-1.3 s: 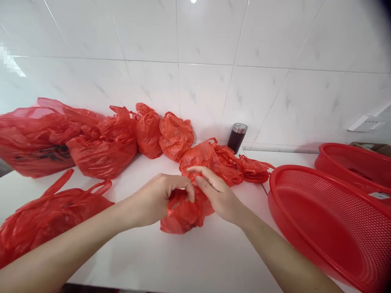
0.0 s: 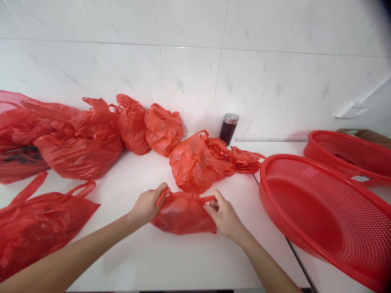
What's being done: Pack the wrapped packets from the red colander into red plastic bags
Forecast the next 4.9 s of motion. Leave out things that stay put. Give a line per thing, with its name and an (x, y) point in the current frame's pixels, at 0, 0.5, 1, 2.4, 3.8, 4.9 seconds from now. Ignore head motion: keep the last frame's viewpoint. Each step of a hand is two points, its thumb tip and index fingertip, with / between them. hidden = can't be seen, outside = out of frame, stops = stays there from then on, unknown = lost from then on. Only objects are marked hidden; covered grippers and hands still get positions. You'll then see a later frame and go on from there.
red plastic bag: (185, 213) (179, 220) (180, 220) hidden hidden hidden
red plastic bag: (244, 160) (244, 160) (244, 160) (241, 158) (236, 179) (235, 189)
crumpled red plastic bag: hidden hidden hidden hidden (198, 159) (217, 125)
left hand: (167, 195)/(168, 199) (156, 206)/(161, 206) (153, 194)/(158, 186) unknown
right hand: (204, 207)/(211, 208) (206, 211)/(206, 214) (207, 212)/(214, 202) (231, 171)/(230, 168) (249, 193)/(244, 185) (261, 204)/(265, 197)

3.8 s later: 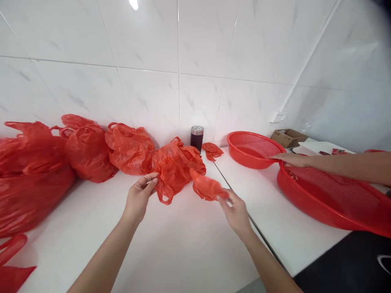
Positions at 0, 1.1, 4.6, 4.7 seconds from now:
red plastic bag: (206, 187) (202, 195) (191, 243) (192, 244)
crumpled red plastic bag: (169, 175) (180, 137) stops
bunch of red wrapped packets: hidden (286, 204) (286, 204) (198, 238)
left hand: (161, 179)/(160, 176) (176, 186)/(164, 204) (159, 234)/(154, 205) (153, 240)/(149, 219)
right hand: (219, 198)/(214, 191) (227, 206)/(230, 198) (233, 244)/(224, 223) (253, 246)/(240, 232)

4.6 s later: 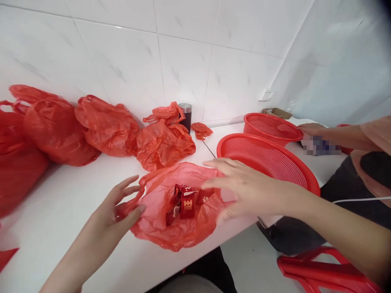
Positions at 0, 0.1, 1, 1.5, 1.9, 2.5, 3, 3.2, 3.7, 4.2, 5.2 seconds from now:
red plastic bag: (178, 208) (180, 208) (179, 212) (161, 210) (148, 214) (159, 213) (157, 207) (155, 217) (161, 205) (166, 199) (169, 200)
left hand: (146, 202)/(139, 179) (140, 208)/(135, 192) (191, 172)/(183, 174) (153, 145)/(158, 169) (152, 162)/(155, 178) (136, 186)/(160, 183) (92, 208)/(103, 219) (132, 191)/(138, 198) (139, 181)/(141, 184) (141, 179)/(139, 183) (147, 182)/(149, 174)
right hand: (218, 203)/(210, 187) (236, 202)/(225, 193) (163, 134)/(153, 126) (171, 151)/(168, 147) (159, 186)/(153, 178) (161, 179)/(162, 183) (188, 180)/(192, 185) (166, 200)/(175, 192) (181, 187)/(180, 190) (184, 180)/(188, 182) (192, 175)/(199, 179)

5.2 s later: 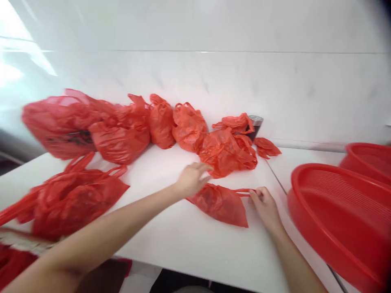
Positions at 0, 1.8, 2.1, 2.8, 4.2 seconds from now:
red plastic bag: (266, 147) (268, 141) (284, 131) (265, 167) (278, 224)
right hand: (251, 190)/(258, 198) (259, 154)/(260, 152) (280, 134)/(280, 127) (377, 175)/(390, 175) (325, 222)/(328, 206)

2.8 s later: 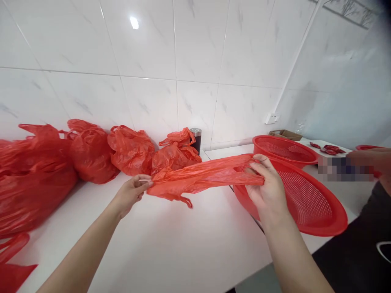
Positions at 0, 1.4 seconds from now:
red plastic bag: (199, 177) (209, 232)
left hand: (152, 182)/(148, 180) (183, 223)/(186, 221)
right hand: (252, 163)/(258, 161) (229, 212)/(227, 199)

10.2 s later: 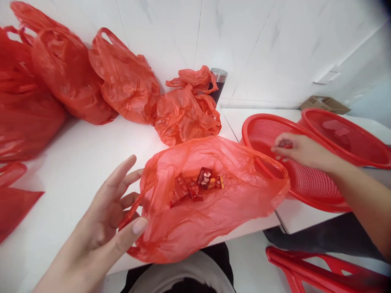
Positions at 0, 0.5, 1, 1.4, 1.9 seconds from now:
red plastic bag: (205, 199) (193, 198) (193, 208) hidden (170, 226)

